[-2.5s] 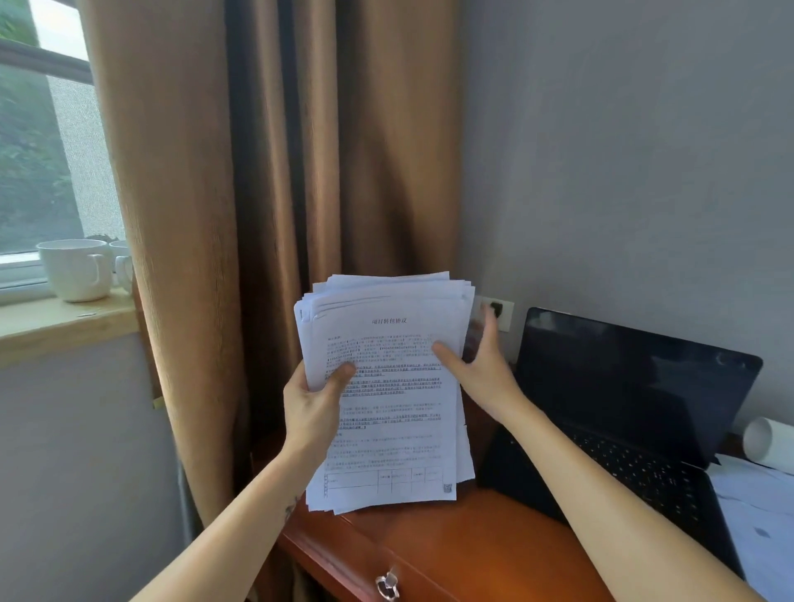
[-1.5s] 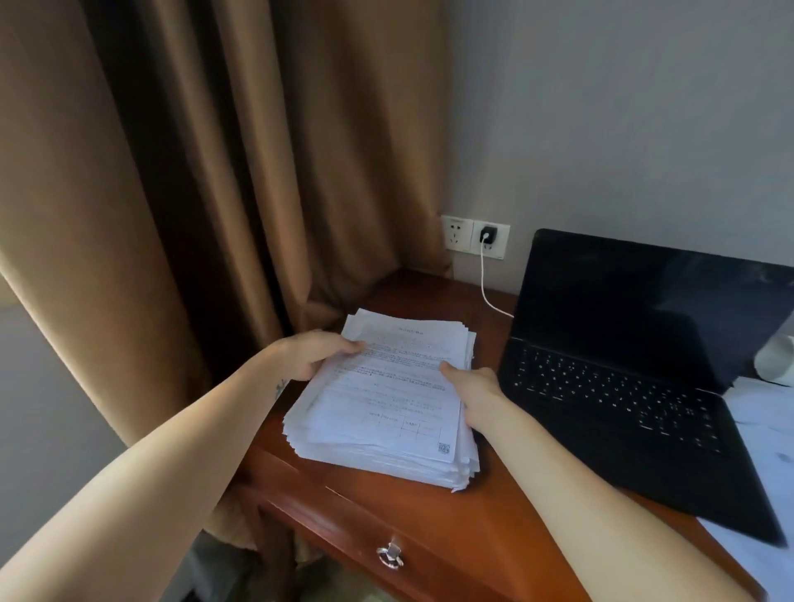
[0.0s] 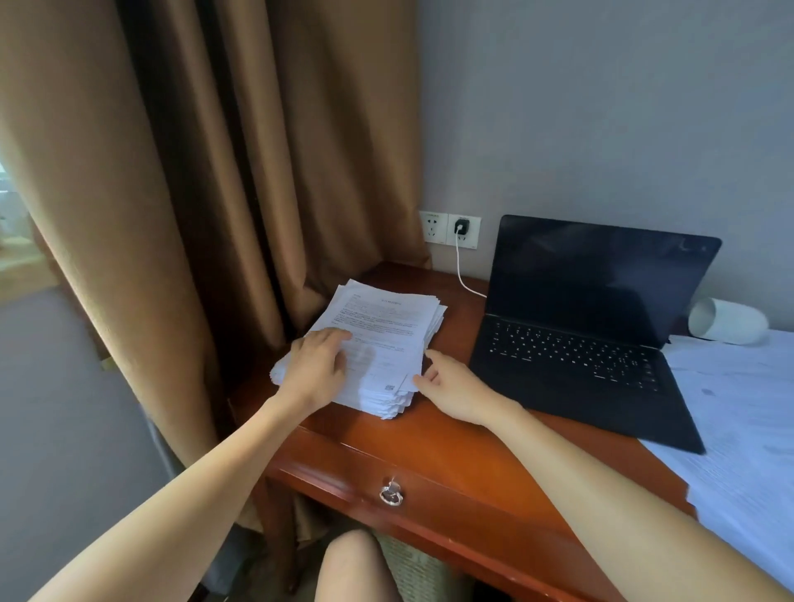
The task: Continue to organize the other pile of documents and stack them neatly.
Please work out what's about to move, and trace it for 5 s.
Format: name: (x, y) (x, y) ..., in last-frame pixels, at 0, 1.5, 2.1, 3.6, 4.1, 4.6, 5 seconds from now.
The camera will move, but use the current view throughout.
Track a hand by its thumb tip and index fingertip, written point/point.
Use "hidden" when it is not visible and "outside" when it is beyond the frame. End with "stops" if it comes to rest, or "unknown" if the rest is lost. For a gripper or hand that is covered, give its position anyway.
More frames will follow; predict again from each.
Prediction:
thick stack of printed documents: (366, 344) (553, 342) stops
black laptop: (581, 329) (566, 328) (563, 323) (531, 318) stops
left hand: (335, 355)/(348, 336) (559, 403)/(518, 361) (546, 400)/(507, 364) outside/(790, 473) outside outside outside
right hand: (414, 376)/(418, 348) (630, 428)/(680, 399) (636, 427)/(666, 403) outside outside outside outside

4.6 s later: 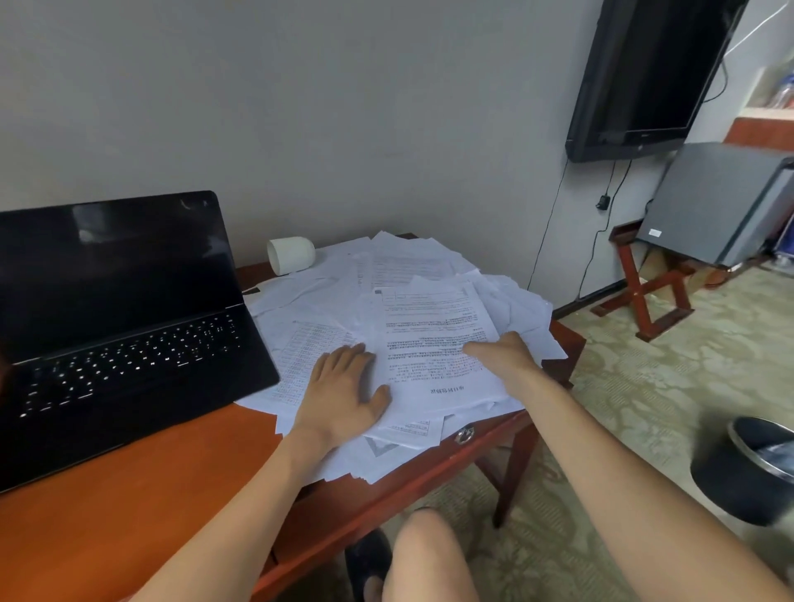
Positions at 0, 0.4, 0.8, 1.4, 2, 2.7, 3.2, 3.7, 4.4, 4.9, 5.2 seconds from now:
gathered bundle of papers: (437, 345) (434, 336) (436, 309) (314, 331) (259, 339) (287, 368) (282, 362) (271, 361) (278, 364) (285, 365) (287, 361)
printed form sheet: hidden hidden hidden (472, 321) (446, 314) (288, 352) (275, 366) (264, 368) (270, 367) hidden hidden
printed text sheet: hidden hidden hidden hidden hidden (395, 293) (395, 293) (394, 300) (302, 285) (285, 364) (285, 361)
left hand: (387, 386)/(371, 355) (379, 382)/(373, 362) (333, 340)/(337, 339) (269, 369)/(274, 344) (223, 380)/(216, 353) (235, 362)/(242, 362) (233, 398)/(233, 364) (226, 398)/(222, 363) (229, 400)/(229, 363) (241, 383)/(235, 363) (234, 392)/(226, 362)
right hand: (464, 350)/(483, 347) (481, 351)/(483, 341) (485, 327)/(487, 308) (392, 332)/(386, 320) (421, 347)/(419, 341) (345, 389)/(328, 394) (375, 337)/(369, 316) (415, 337)/(405, 325) (374, 318)/(359, 312) (324, 404)/(313, 391) (360, 348)/(373, 327)

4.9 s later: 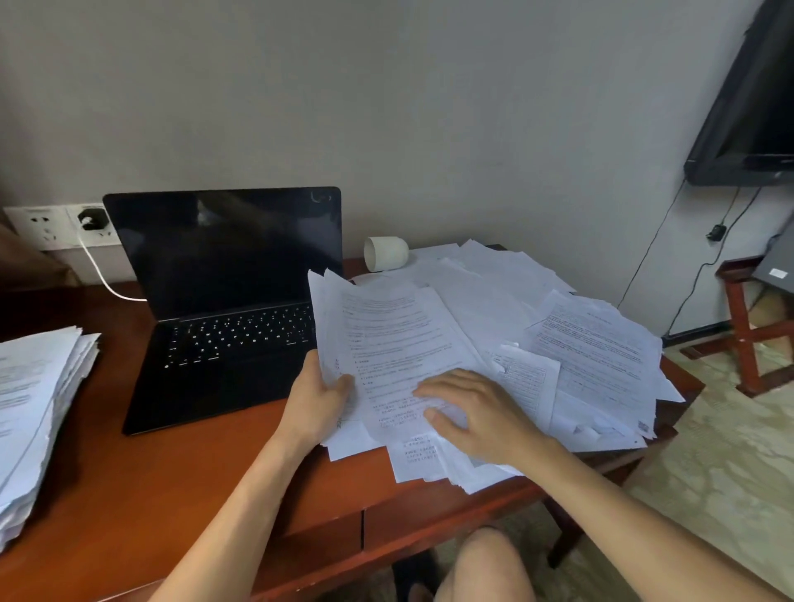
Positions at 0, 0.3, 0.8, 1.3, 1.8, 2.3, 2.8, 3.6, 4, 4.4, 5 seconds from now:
gathered bundle of papers: (387, 360) (388, 356) (374, 351) (325, 350) (334, 356) (335, 360) (340, 388) (346, 392) (324, 371) (245, 299) (242, 344)
printed text sheet: (403, 360) (398, 357) (374, 354) (325, 358) (331, 362) (331, 366) hidden hidden hidden hidden hidden
blank white sheet: hidden hidden (468, 305) (468, 305) (470, 304) (462, 313) (358, 358) (352, 400) (318, 382) hidden hidden
left hand: (347, 370)/(341, 350) (340, 377)/(334, 348) (331, 378)/(325, 346) (282, 382)/(272, 346) (287, 385)/(276, 350) (289, 385)/(281, 352) (294, 384)/(293, 368) (312, 389)/(294, 370) (283, 398)/(269, 361) (177, 363)/(151, 328) (179, 409)/(155, 387)
right hand: (427, 405)/(415, 390) (458, 354)/(470, 335) (459, 362)/(462, 339) (442, 359)/(476, 333) (462, 335)/(476, 328) (464, 332)/(460, 320) (387, 406)/(382, 389) (401, 387)/(419, 352) (386, 382)/(401, 350) (369, 297)/(365, 295) (344, 362)/(351, 358)

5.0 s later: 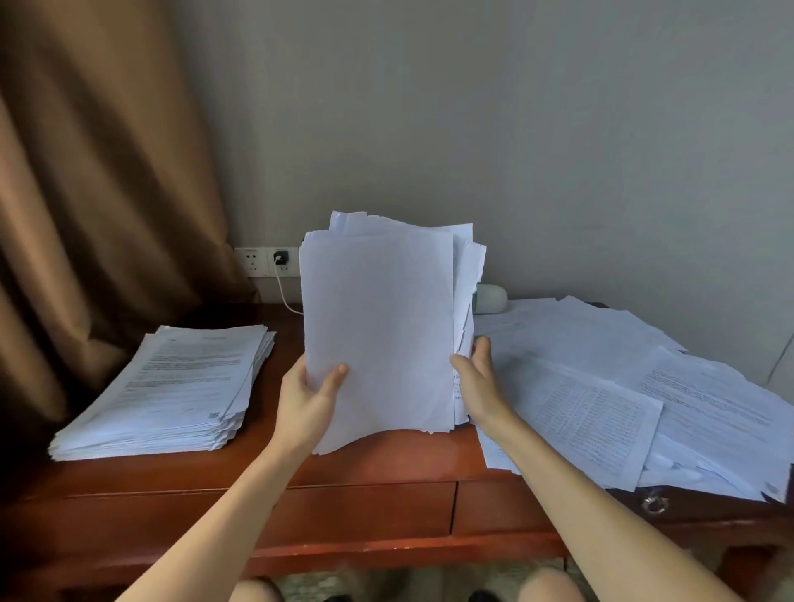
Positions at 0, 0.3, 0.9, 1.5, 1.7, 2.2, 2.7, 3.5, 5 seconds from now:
gathered bundle of papers: (387, 329) (375, 335) (363, 344) (364, 329) (361, 330) (365, 332) (410, 368) (414, 379) (423, 381)
sheet with printed table: (586, 420) (586, 420) (586, 420) (586, 420) (586, 420) (586, 420) (586, 420) (567, 401) (555, 370)
left hand: (346, 363)/(337, 343) (330, 362)/(322, 347) (318, 354)/(306, 338) (319, 311)/(298, 306) (318, 303)/(303, 301) (324, 335)/(309, 327) (367, 378)/(369, 358) (368, 393)/(376, 375) (381, 396)/(385, 378)
right hand: (453, 358)/(459, 356) (434, 333)/(459, 306) (416, 342)/(422, 311) (417, 321)/(421, 307) (414, 323)/(425, 307) (414, 353)/(414, 337) (470, 385)/(462, 370) (555, 423)/(554, 412) (601, 398)/(613, 402)

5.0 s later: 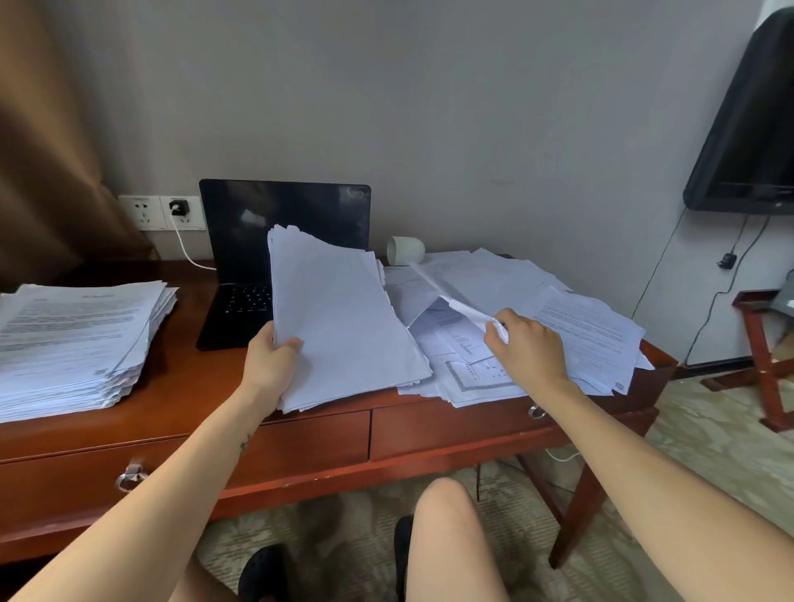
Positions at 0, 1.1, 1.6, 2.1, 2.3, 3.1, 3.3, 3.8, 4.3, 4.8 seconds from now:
gathered bundle of papers: (337, 323) (365, 341) (376, 327) (397, 325) (397, 334) (398, 341) (387, 328) (403, 289) (429, 295) (430, 320)
sheet with printed table: (459, 304) (374, 336) (386, 322) (407, 316) (408, 314) (403, 312) (396, 307) (410, 262) (440, 267) (439, 291)
printed form sheet: hidden hidden hidden hidden hidden (580, 331) (580, 331) (580, 331) (580, 331) (542, 290)
left hand: (295, 339)/(298, 322) (319, 348)/(331, 339) (316, 340)/(327, 329) (334, 323)/(345, 320) (338, 333)/(347, 325) (347, 343)/(357, 333) (337, 327)/(348, 312) (359, 293)/(369, 280) (386, 299)/(395, 284) (389, 313)/(397, 304)
right hand: (496, 325)/(506, 328) (380, 345)/(373, 348) (407, 328)/(434, 307) (452, 305)/(447, 311) (461, 308)/(467, 334) (445, 327)/(435, 306) (450, 319)/(448, 297) (516, 306)/(509, 292) (510, 338)/(533, 328) (553, 307)/(547, 307)

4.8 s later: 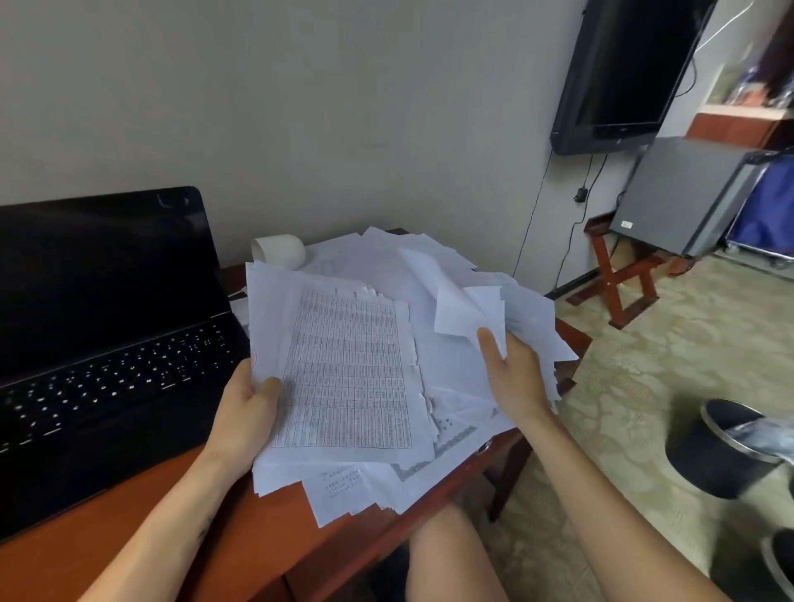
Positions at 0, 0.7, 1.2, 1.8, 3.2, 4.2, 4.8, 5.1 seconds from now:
gathered bundle of papers: (337, 375) (336, 386) (342, 384) (339, 394) (299, 365) (299, 362) (299, 364) (284, 356)
printed form sheet: (462, 298) (408, 361) (360, 383) (340, 396) (308, 368) (307, 365) (304, 366) (293, 356)
white paper sheet: hidden hidden hidden hidden (425, 318) (403, 294) (391, 286) (386, 282)
left hand: (276, 383)/(286, 365) (307, 375)/(314, 365) (321, 381)/(304, 358) (295, 388)/(291, 358) (248, 369)/(249, 345) (245, 369)/(244, 345) (241, 370)/(241, 346) (233, 365)/(231, 337)
right hand: (484, 329)/(474, 325) (431, 392)/(467, 356) (388, 413)/(410, 358) (407, 384)/(403, 357) (409, 387)/(425, 336) (432, 299)/(423, 296) (402, 319)/(401, 309) (433, 306)/(423, 296)

